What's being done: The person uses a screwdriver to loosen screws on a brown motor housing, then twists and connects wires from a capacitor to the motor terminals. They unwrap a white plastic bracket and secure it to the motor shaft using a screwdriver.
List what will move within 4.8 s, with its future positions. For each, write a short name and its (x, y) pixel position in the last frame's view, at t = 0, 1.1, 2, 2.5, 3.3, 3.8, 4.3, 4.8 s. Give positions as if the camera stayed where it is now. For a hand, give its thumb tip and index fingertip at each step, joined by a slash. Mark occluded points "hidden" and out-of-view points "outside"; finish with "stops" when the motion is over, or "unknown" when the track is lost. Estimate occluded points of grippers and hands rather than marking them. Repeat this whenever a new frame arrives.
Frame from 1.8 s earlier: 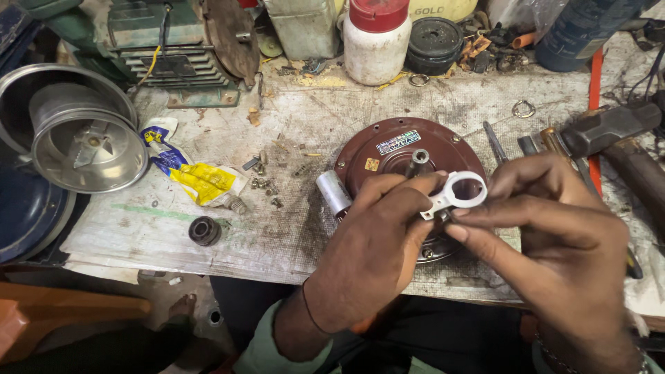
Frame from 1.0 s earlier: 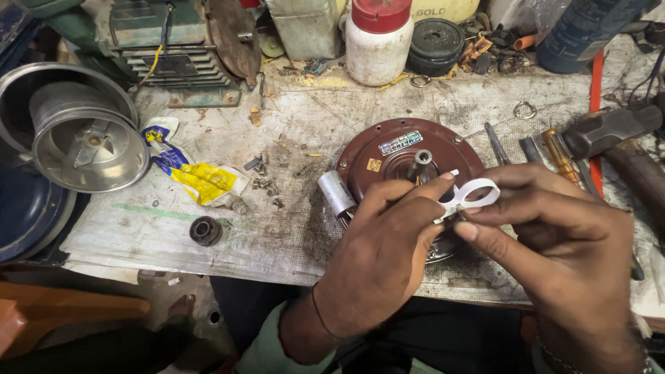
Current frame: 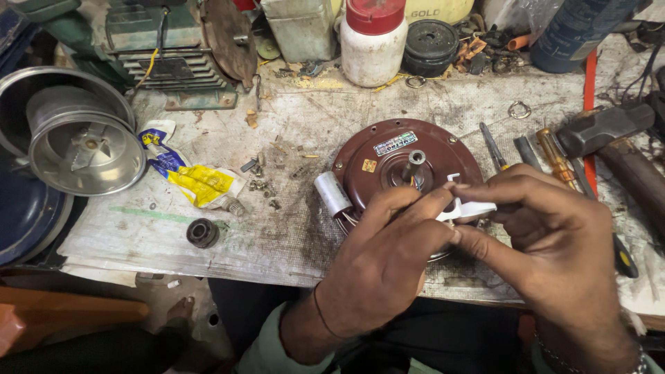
white plastic ring bracket: (464, 208) (469, 217) (452, 199) (433, 188) (432, 175) stops
amber-handled screwdriver: (557, 160) (557, 160) (557, 160) (557, 160) (557, 160) (557, 160) (555, 158) (618, 198)
silver cylindrical capacitor: (332, 194) (332, 194) (317, 182) (315, 170) (321, 162) stops
left hand: (437, 236)/(444, 225) (425, 242)/(435, 211) (415, 169)/(416, 143) (409, 174)/(426, 148) (416, 190)/(423, 142) (412, 194)/(417, 146) stops
right hand: (456, 236)/(461, 193) (469, 223)/(494, 201) (448, 220)/(466, 191) (432, 203)/(449, 177) (429, 192)/(439, 164) (425, 194)/(437, 157) (563, 185)/(567, 152) (567, 197)/(603, 192)

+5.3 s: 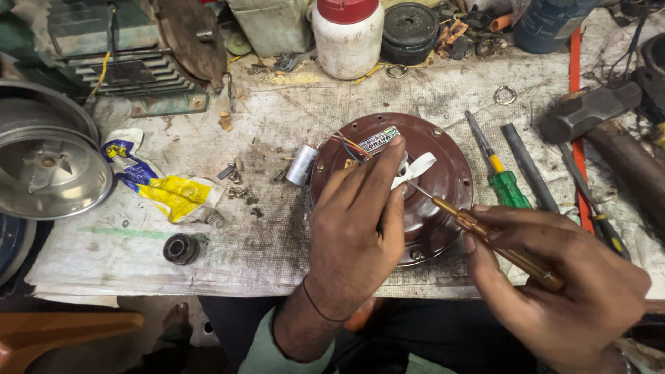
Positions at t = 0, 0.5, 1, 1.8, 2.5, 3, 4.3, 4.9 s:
amber-handled screwdriver: (488, 236) (486, 239) (464, 226) (462, 225) (448, 209) (455, 222) (441, 207) (436, 206)
right hand: (471, 238)/(502, 228) (467, 245)/(493, 232) (457, 231)/(471, 212) (443, 230)/(465, 207) (439, 225)/(451, 193) (438, 229)/(452, 211) (435, 224)/(447, 195) (442, 229)/(445, 204)

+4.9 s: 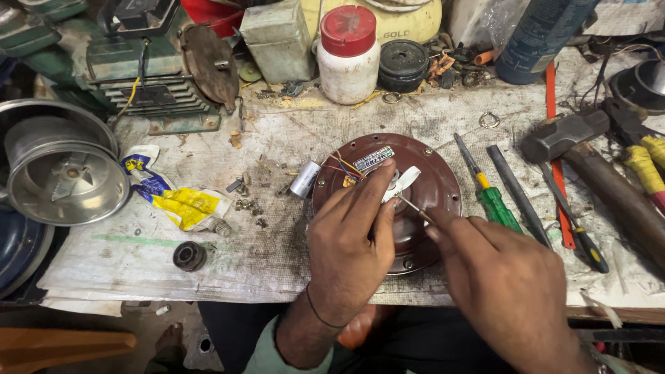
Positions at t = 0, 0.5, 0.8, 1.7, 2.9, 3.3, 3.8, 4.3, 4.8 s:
amber-handled screwdriver: (428, 218) (428, 216) (427, 217) (431, 217) (427, 214) (420, 211) (430, 213) (459, 188) (415, 163)
left hand: (390, 202)/(390, 162) (391, 202)/(390, 163) (393, 203)/(391, 163) (394, 200)/(390, 163) (395, 198)/(389, 161) (394, 200)/(391, 162) (395, 197)/(394, 160) (331, 204)/(312, 170) (317, 200)/(314, 151)
right hand: (435, 242)/(437, 218) (430, 239)/(440, 209) (433, 237)/(435, 213) (433, 228)/(432, 200) (436, 228)/(419, 199) (437, 248)/(416, 204) (437, 224)/(419, 194) (432, 207)/(450, 177) (399, 177)/(401, 155)

